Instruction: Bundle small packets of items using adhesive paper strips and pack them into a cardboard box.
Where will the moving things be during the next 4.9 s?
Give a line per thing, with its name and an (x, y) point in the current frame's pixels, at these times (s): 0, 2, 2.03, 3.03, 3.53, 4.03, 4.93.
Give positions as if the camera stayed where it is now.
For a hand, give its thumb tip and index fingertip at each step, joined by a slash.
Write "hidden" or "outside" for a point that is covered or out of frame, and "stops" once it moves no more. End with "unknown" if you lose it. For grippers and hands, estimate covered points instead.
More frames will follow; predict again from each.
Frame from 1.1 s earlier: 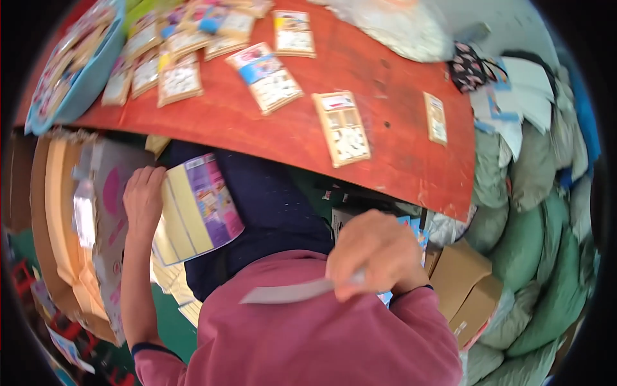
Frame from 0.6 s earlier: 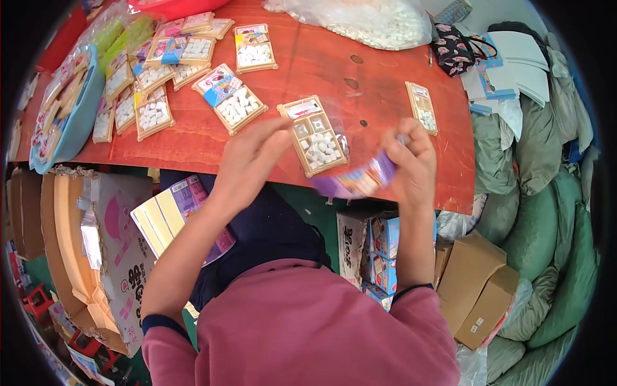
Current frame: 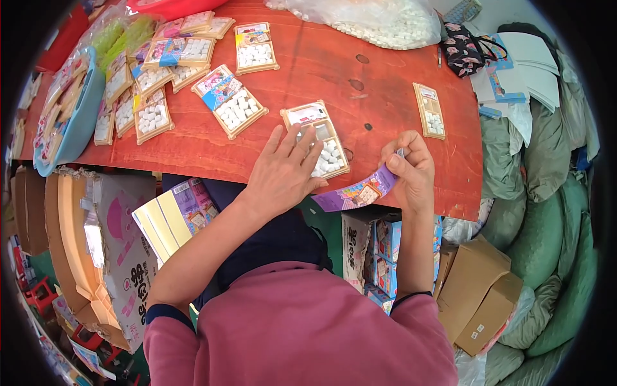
tan tray packet bundle of white pieces: (317, 140) (250, 180) (251, 181) (247, 182) (220, 205) (187, 125) (201, 52)
tan tray packet bundle of white pieces: (430, 111) (430, 111) (430, 111) (430, 111) (430, 111) (430, 111) (331, 132)
purple adhesive paper strip: (362, 192) (248, 169) (248, 170) (246, 174) (213, 197) (177, 112) (197, 54)
left hand: (323, 181)/(319, 143) (223, 180)/(220, 180) (225, 180)/(221, 180) (223, 187)/(230, 175) (208, 195)/(233, 170) (162, 123)/(178, 107) (155, 179)/(150, 169)
right hand: (390, 158)/(401, 144) (271, 157)/(285, 135) (270, 157)/(284, 136) (270, 156)/(281, 140) (215, 188)/(237, 156) (340, 105)/(355, 97) (319, 148)/(338, 119)

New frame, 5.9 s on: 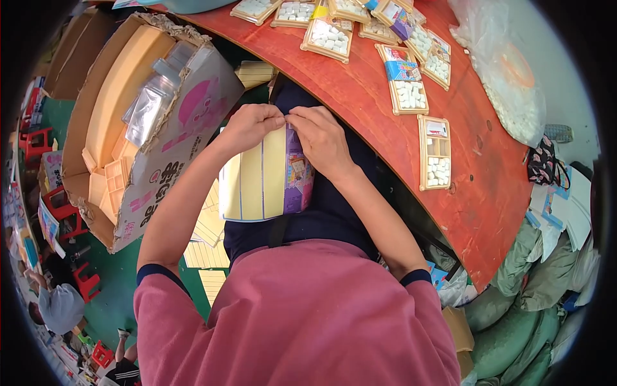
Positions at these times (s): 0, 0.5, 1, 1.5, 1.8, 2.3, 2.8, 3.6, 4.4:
tan tray packet bundle of white pieces: (435, 152) (435, 152) (435, 152) (435, 152) (435, 152) (417, 151) (369, 154) (368, 159) (337, 138)
purple adhesive paper strip: (294, 168) (293, 168) (302, 185) (424, 201) (425, 152) (410, 142) (366, 143) (365, 150) (335, 128)
yellow backing sheet of colourful strips: (266, 172) (265, 172) (265, 167) (262, 151) stops
left hand: (279, 121)/(278, 121) (280, 120)/(277, 126) (274, 118)/(270, 116) (421, 220)/(431, 164) (420, 153)/(413, 146) (406, 142)/(401, 132) (350, 147)/(347, 141) (357, 147)/(368, 146) (332, 116)/(352, 113)
right hand: (299, 126)/(292, 114) (304, 126)/(294, 115) (324, 195)/(327, 188) (468, 211)/(477, 195) (463, 154)/(471, 149) (440, 142)/(458, 141) (401, 138)/(420, 136) (406, 142)/(406, 141) (398, 136)/(399, 139)

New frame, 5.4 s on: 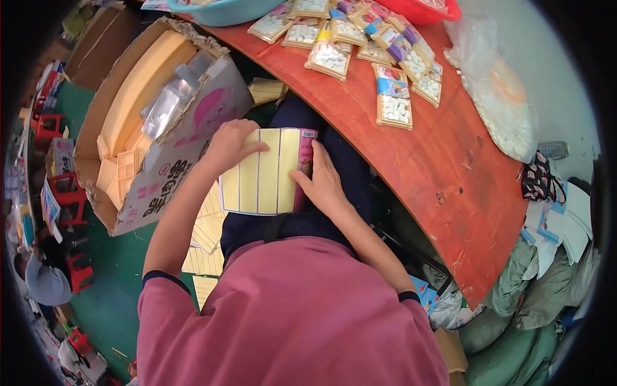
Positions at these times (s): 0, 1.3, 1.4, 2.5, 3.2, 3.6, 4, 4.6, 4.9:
yellow backing sheet of colourful strips: (268, 171) outside outside outside stops
blue and white printed cardboard box: (550, 218) (550, 218) (550, 218) (549, 213) (554, 215) (555, 211) (555, 219) (524, 231) (494, 219)
left hand: (263, 144)/(253, 130) (169, 64)/(158, 31) (208, 83)/(205, 48) (384, 227)/(418, 218) (385, 232)/(415, 218) (385, 231)/(415, 218) (390, 233)/(424, 219) (506, 242)/(538, 222) (459, 231)/(481, 232)
right hand: (294, 173)/(316, 141) (426, 20)/(428, 13) outside (538, 230)/(539, 234) (546, 226)/(547, 234) (547, 213)/(551, 224) (551, 236)/(549, 239) (518, 304)/(520, 299) (498, 278)/(500, 271)

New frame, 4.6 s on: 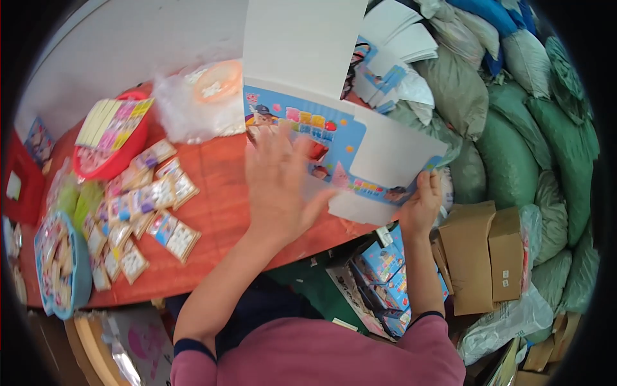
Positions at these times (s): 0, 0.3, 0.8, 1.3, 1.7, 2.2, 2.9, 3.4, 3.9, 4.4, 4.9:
blue and white printed cardboard box: (333, 150) (283, 214) (288, 219) (294, 216) (287, 227) (280, 255) (271, 211) (249, 203) (268, 204) (230, 259) (205, 324)
left hand: (323, 192)/(309, 145) (298, 232)/(307, 212) (305, 213)/(316, 181) (302, 219)/(315, 207) (304, 216)/(306, 212) (301, 255)/(304, 240) (246, 216)/(231, 205) (232, 194)/(211, 186) (207, 71)/(219, 106) (226, 67)/(226, 101) (242, 173)/(254, 177)
right hand: (425, 169)/(421, 164) (378, 193)/(372, 188) (394, 201)/(389, 187) (386, 210)/(379, 196) (376, 210)/(367, 197) (318, 187)/(311, 182) (363, 114)/(369, 124) (351, 97)/(353, 102) (364, 100)/(356, 103) (365, 219)/(384, 96) (287, 194)/(292, 178)

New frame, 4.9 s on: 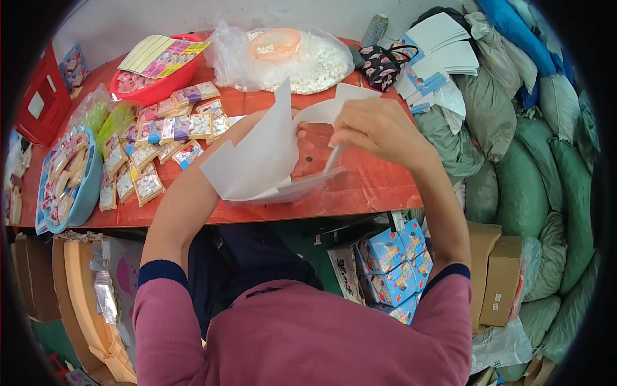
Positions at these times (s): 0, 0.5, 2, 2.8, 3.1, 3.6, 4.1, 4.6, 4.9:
blue and white printed cardboard box: (294, 154) (281, 146) (331, 135) (384, 101) (348, 103) (323, 126) (322, 134) (316, 144) (318, 145)
left hand: (296, 115)/(302, 125) (194, 66)/(200, 68) (340, 177)/(339, 171) (279, 159)/(270, 137) (257, 126)/(246, 109) (312, 145)/(311, 126) (299, 160)/(298, 155) (295, 138)/(268, 158) (303, 134)/(281, 135)
right hand: (337, 138)/(344, 127) (322, 96)/(329, 95) (297, 137)/(334, 145) (444, 106)/(442, 99) (427, 113)/(421, 105) (404, 123)/(378, 113) (378, 118)/(384, 127) (365, 127)/(363, 122) (379, 130)/(390, 114)

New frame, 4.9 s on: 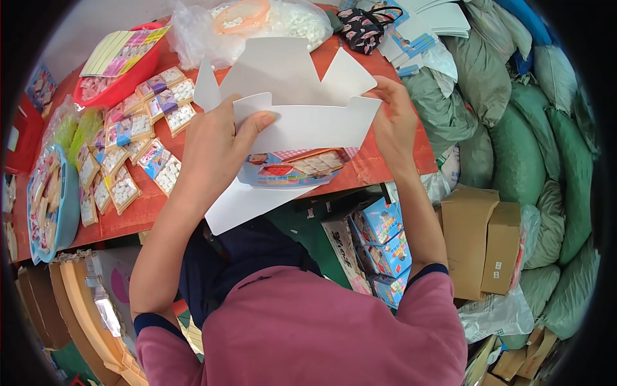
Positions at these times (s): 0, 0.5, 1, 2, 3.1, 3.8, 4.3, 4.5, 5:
blue and white printed cardboard box: (294, 121) (276, 125) (269, 135) (264, 137) (265, 133) (266, 135) (267, 139) (265, 140) (262, 140)
left hand: (273, 112)/(251, 115) (255, 121)/(223, 79) (259, 178)/(255, 157) (217, 154)/(185, 118) (240, 164)/(232, 147) (222, 170)/(225, 147) (225, 174)/(229, 151) (225, 175)/(228, 154) (224, 177)/(228, 157)
right hand: (365, 98)/(377, 78) (317, 138)/(318, 105) (316, 174)/(309, 132) (271, 158)/(284, 148) (239, 123)/(241, 119) (336, 94)/(326, 86) (297, 113)/(311, 78) (298, 109)/(311, 79) (288, 26)/(267, 44)

